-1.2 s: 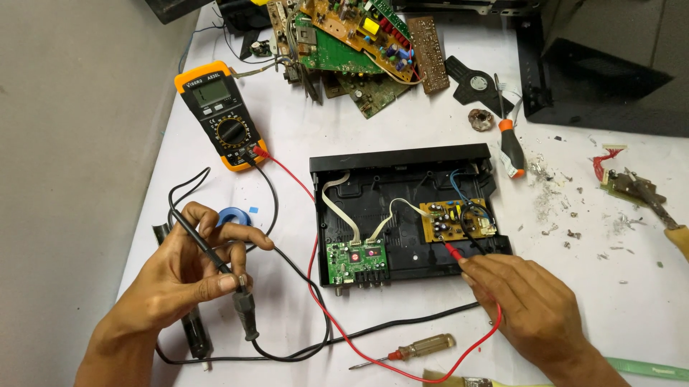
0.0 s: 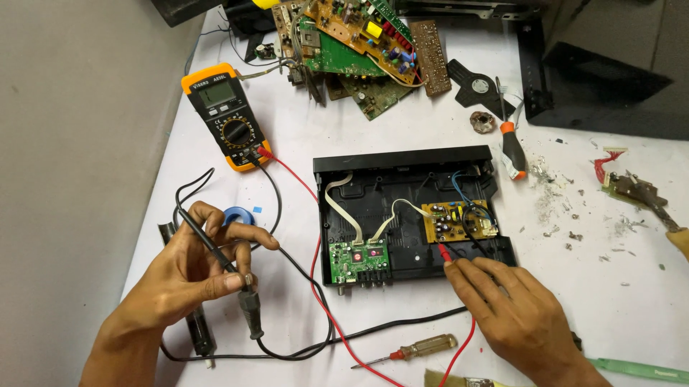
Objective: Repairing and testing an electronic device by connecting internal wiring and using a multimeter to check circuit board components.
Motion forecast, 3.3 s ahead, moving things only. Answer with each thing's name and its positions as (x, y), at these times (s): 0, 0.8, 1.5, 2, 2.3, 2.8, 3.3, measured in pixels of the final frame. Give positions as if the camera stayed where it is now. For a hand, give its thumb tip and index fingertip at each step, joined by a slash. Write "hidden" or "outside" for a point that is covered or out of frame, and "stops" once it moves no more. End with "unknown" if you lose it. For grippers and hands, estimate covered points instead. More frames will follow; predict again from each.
red multimeter probe: (446, 255) (476, 270) (520, 215) (516, 211) stops
right hand: (474, 279)/(450, 263) (492, 299)/(493, 282) (535, 210)/(526, 217) (532, 204)/(525, 213) stops

